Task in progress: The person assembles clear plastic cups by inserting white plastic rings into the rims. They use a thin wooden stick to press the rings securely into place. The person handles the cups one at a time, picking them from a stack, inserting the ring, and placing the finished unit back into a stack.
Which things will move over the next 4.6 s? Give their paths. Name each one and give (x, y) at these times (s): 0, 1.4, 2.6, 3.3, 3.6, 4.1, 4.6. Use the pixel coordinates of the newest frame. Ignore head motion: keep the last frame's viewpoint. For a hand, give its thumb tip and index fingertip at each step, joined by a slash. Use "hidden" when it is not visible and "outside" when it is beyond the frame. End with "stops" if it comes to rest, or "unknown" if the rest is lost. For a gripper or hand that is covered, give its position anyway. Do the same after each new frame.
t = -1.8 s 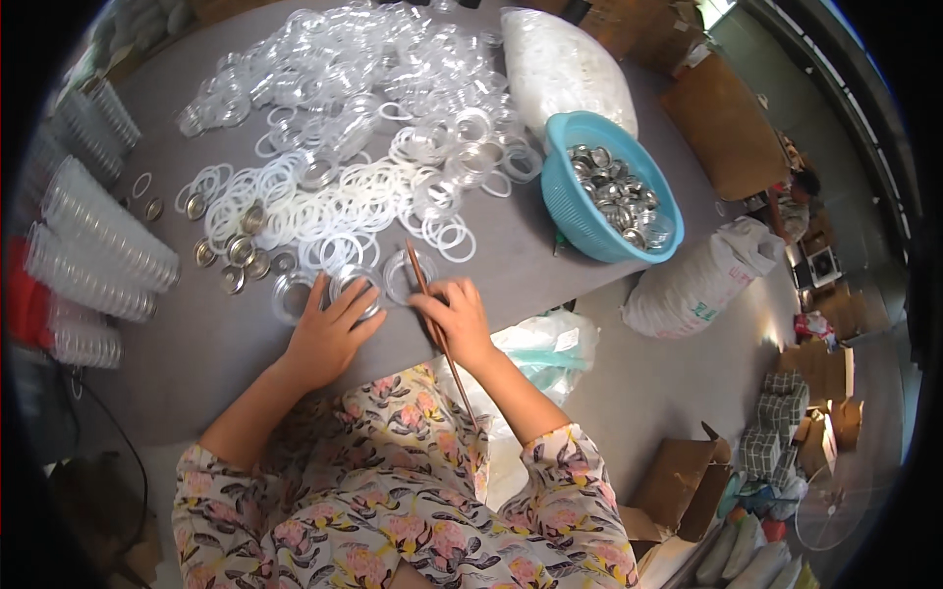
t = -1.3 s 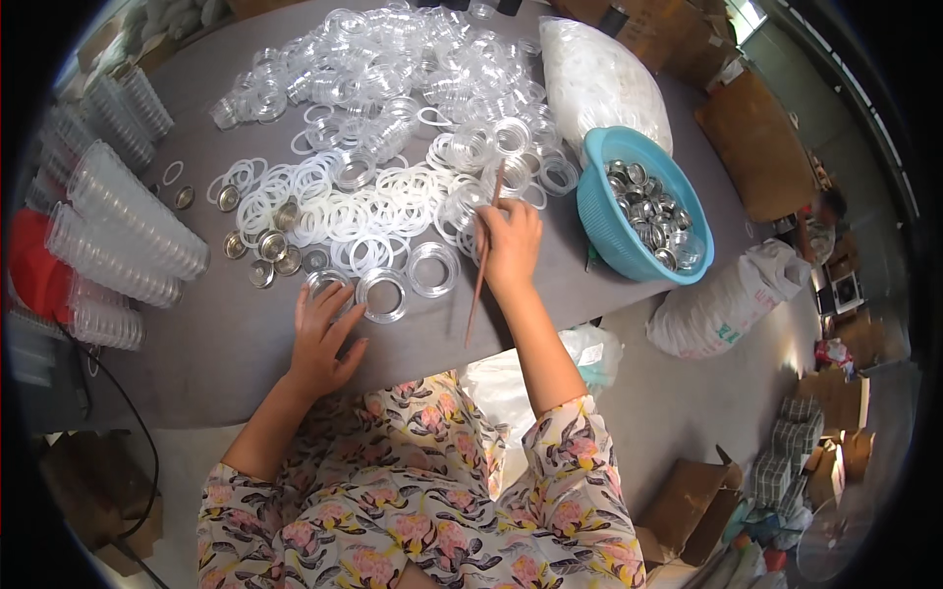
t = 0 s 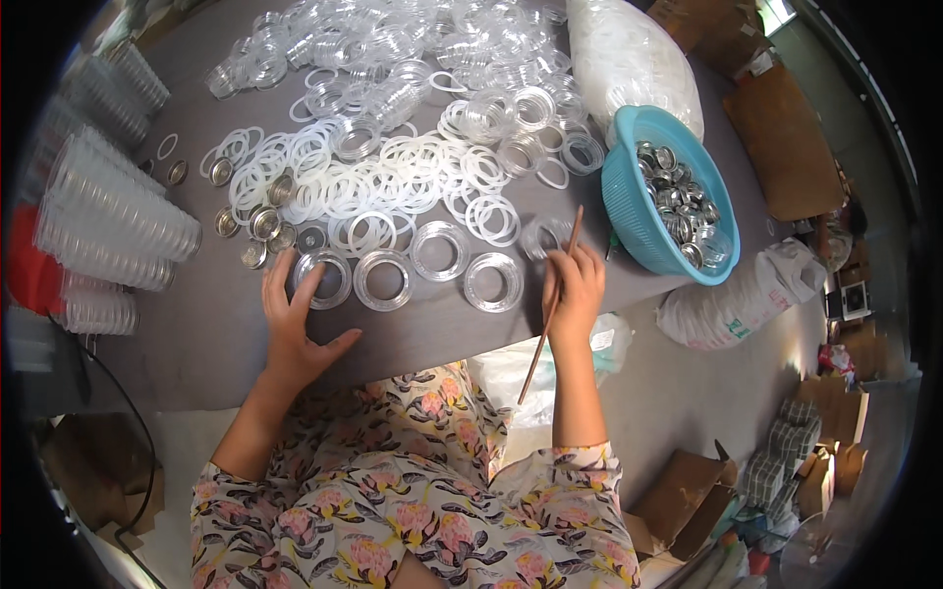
thin wooden stick: (551, 306) (522, 332) (520, 333) (402, 364) (346, 376) (335, 366) (325, 363)
clear plastic cup rim: (321, 278) (339, 261) stops
clear plastic cup rim: (547, 240) (516, 252) stops
clear plastic cup rim: (357, 140) (473, 166) (532, 209) stops
clear plastic cup rim: hidden hidden (362, 105) (279, 334) (307, 336) (293, 313) (256, 304)
clear plastic cup rim: hidden hidden (372, 105) (298, 330) (323, 336) (301, 318) (314, 312)
left hand: (355, 330)/(327, 268) (446, 185)/(456, 172) (373, 134)/(357, 101) (296, 360)/(279, 343) (309, 352)/(307, 349) (314, 335)/(297, 329) (279, 326)/(263, 317)
right hand: (547, 266)/(550, 256) (520, 284)/(532, 263) (526, 282)/(536, 265) (356, 364)/(383, 346) (307, 367)/(330, 336) (313, 348)/(328, 323) (308, 337)/(322, 319)

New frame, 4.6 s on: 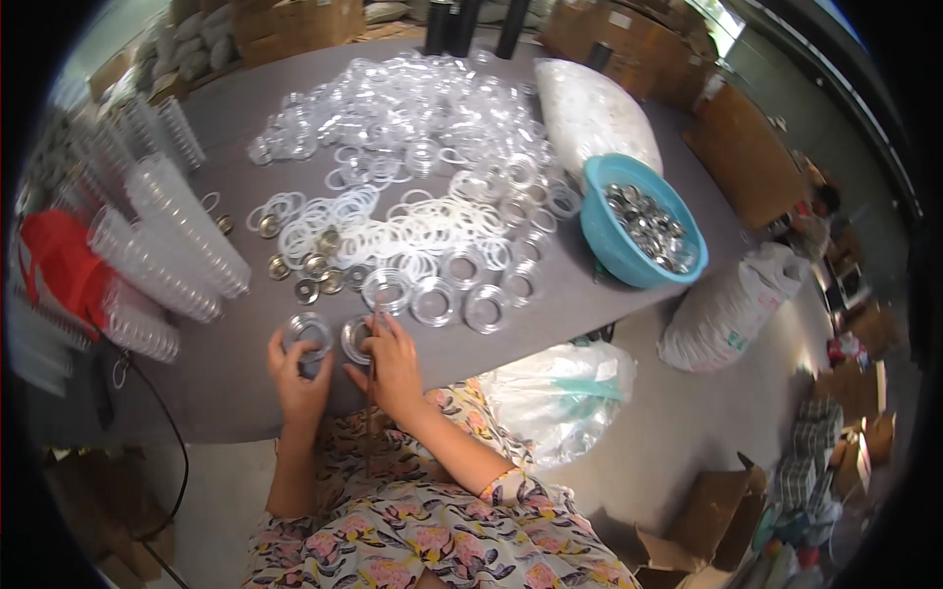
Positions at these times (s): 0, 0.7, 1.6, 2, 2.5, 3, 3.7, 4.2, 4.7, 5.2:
thin wooden stick: (370, 386) (393, 369) (447, 373) (446, 374) (447, 375) (448, 373) (452, 382) (449, 379) stops
clear plastic cup rim: (306, 336) (332, 330) (332, 322) stops
clear plastic cup rim: (361, 340) (378, 336) (378, 352) stops
white plastic ring: hidden hidden hidden (355, 264) (332, 312) (332, 322) stops
white plastic ring: hidden hidden hidden hidden hidden hidden (367, 241) (377, 336) (379, 351) (379, 351)
left hand: (325, 357)/(312, 348) (358, 360)/(343, 315) (352, 256)/(347, 252) (340, 276)/(342, 266) (310, 313)/(308, 305) (329, 298)/(329, 284) (363, 243)/(360, 234) (365, 359)/(369, 355) (373, 345)/(381, 336) (385, 258)/(386, 248)
right hand: (353, 365)/(368, 345) (375, 363)/(384, 346) (428, 348)/(439, 340) (431, 344)/(440, 337) (433, 342)/(441, 335) (435, 341)/(442, 334) (442, 344)/(448, 340) (436, 341)/(444, 334) stops

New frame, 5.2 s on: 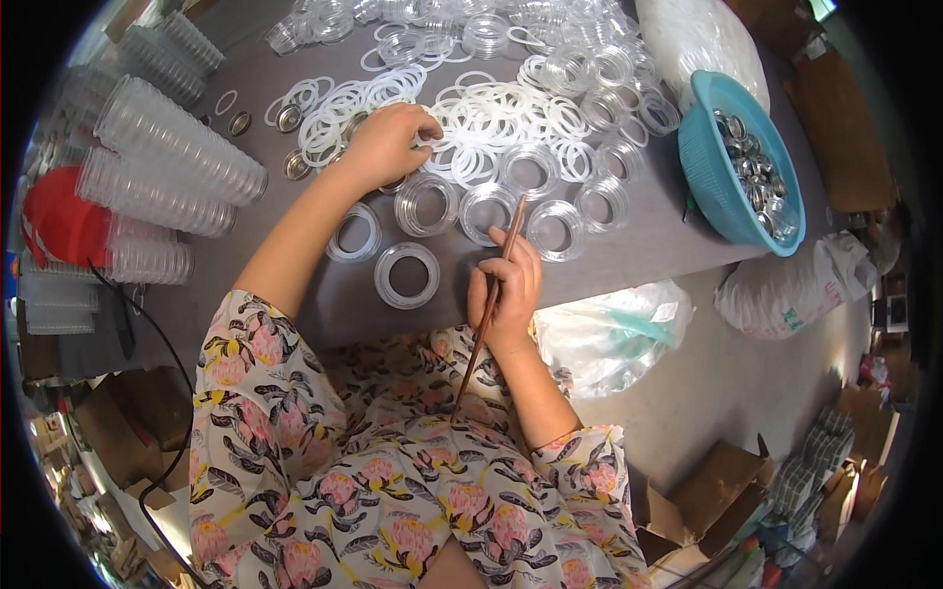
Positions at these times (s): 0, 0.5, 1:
white plastic ring: hidden (435, 150) (426, 198)
left hand: (427, 151)/(429, 140) (410, 149)/(414, 134) (401, 191)/(396, 182)

